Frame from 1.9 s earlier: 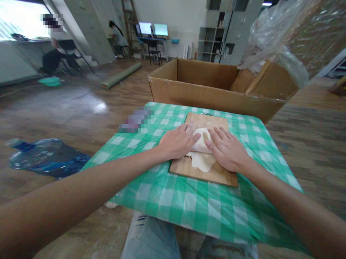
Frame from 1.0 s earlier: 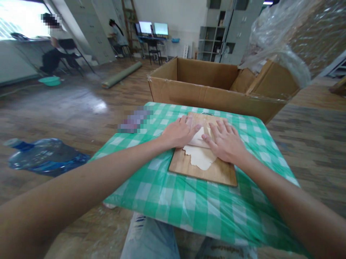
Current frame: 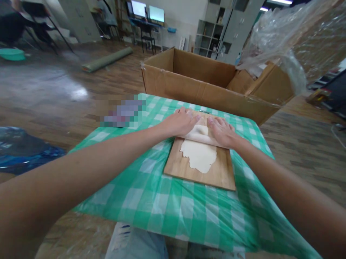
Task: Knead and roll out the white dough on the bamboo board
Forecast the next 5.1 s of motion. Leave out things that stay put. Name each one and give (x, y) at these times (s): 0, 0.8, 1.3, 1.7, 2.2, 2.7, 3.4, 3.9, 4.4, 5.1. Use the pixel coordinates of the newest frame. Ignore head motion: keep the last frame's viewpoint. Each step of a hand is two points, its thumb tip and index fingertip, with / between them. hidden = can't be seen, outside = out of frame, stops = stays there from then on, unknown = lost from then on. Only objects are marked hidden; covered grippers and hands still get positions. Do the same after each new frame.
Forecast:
wooden rolling pin: (201, 138) (200, 155) (199, 155) (199, 136) (199, 140) (199, 147) (200, 154) (198, 137) (200, 133) (197, 145)
left hand: (196, 122)/(195, 118) (199, 147)/(192, 129) (195, 149)/(193, 134) (197, 121)/(196, 118) (199, 130)/(196, 117) (199, 138)/(194, 120) (197, 154)/(193, 132) (200, 123)/(196, 112) (204, 110)/(198, 102) (198, 139)/(195, 126)
right hand: (210, 122)/(208, 120) (208, 155)/(214, 136) (208, 159)/(209, 140) (206, 123)/(208, 116) (204, 133)/(210, 119) (208, 145)/(207, 130) (204, 164)/(205, 142) (204, 135)/(208, 121) (209, 124)/(206, 119) (205, 153)/(213, 136)

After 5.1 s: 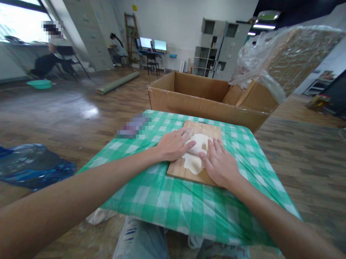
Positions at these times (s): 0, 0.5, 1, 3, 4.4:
wooden rolling pin: (195, 150) (199, 150) (204, 144) (198, 143) (198, 143)
left hand: (195, 144)/(193, 134) (198, 142)/(197, 131) (205, 130)/(199, 121) (193, 136)/(194, 129) (198, 133)/(190, 122)
right hand: (201, 156)/(208, 142) (203, 154)/(211, 142) (212, 137)/(211, 131) (205, 138)/(206, 128) (204, 138)/(205, 132)

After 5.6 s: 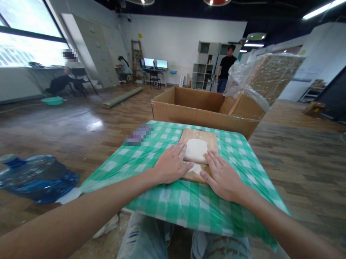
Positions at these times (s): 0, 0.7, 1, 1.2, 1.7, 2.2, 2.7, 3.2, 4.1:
wooden rolling pin: (195, 160) (195, 145) (196, 143) (196, 143) (195, 156) (200, 146) (199, 142) (198, 150) (197, 140)
left hand: (194, 164)/(188, 146) (194, 133)/(191, 128) (195, 128)/(191, 124) (195, 133)/(193, 128) (191, 155)/(191, 144) (200, 137)/(197, 129) (200, 129)/(195, 125) (196, 146)/(192, 138) (195, 129)/(195, 127)
right hand: (201, 173)/(205, 155) (199, 140)/(203, 132) (202, 137)/(200, 133) (202, 141)/(199, 137) (197, 169)/(205, 152) (208, 144)/(205, 140) (207, 138)/(205, 133) (204, 150)/(207, 144) (204, 134)/(201, 130)

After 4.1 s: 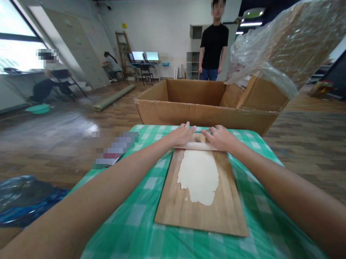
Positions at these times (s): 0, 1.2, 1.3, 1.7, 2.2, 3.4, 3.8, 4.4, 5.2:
wooden rolling pin: (199, 146) (200, 165) (199, 161) (194, 149) (194, 143) (198, 163) (204, 150) (207, 143) (205, 150)
left hand: (194, 133)/(194, 128) (193, 167)/(190, 150) (193, 159)/(189, 145) (190, 139)/(185, 131) (187, 132)/(185, 129) (191, 160)/(191, 145) (202, 144)/(200, 133) (207, 131)/(202, 122) (199, 148)/(198, 140)
right hand: (207, 138)/(203, 132) (203, 180)/(210, 153) (201, 169)/(208, 148) (197, 141)/(203, 130) (194, 130)/(200, 122) (196, 188)/(203, 163) (210, 153)/(212, 141) (215, 140)/(211, 132) (209, 152)/(214, 139)

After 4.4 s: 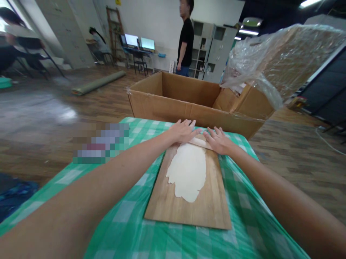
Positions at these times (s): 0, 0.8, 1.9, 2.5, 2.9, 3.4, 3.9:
wooden rolling pin: (199, 142) (199, 154) (193, 142) (194, 139) (190, 150) (238, 159) (235, 183)
left hand: (201, 132)/(196, 122) (193, 147)/(191, 140) (190, 133)/(186, 124) (189, 128)/(186, 121) (162, 116)/(164, 117) (184, 145)/(179, 146) (187, 151)/(180, 147)
right hand: (207, 140)/(203, 133) (202, 153)/(207, 140) (199, 137)/(199, 129) (198, 135)/(198, 128) (200, 153)/(200, 144) (230, 154)/(235, 164) (226, 170)/(232, 183)

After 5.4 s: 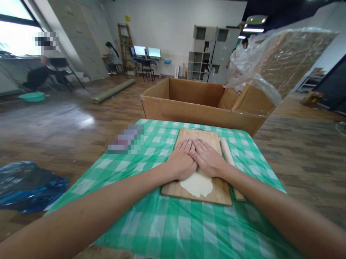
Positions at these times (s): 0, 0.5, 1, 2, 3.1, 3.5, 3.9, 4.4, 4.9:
white dough sheet: (196, 174) (196, 174) (195, 171) (197, 160) (189, 152) (191, 152) (193, 151) (191, 155) (190, 147)
left hand: (196, 160)/(197, 145) (190, 154)/(190, 146) (187, 156)/(185, 141) (198, 146)/(201, 144) (191, 142)/(193, 140) (190, 147)/(192, 141) (184, 138)/(191, 140) (190, 141)/(192, 145) (191, 142)/(193, 144)
right hand: (191, 156)/(187, 145) (196, 149)/(195, 145) (197, 148)/(201, 147) (198, 138)/(199, 139) (198, 134)/(195, 136) (198, 146)/(194, 146) (203, 145)/(195, 143) (192, 145)/(199, 154) (194, 136)/(193, 147)

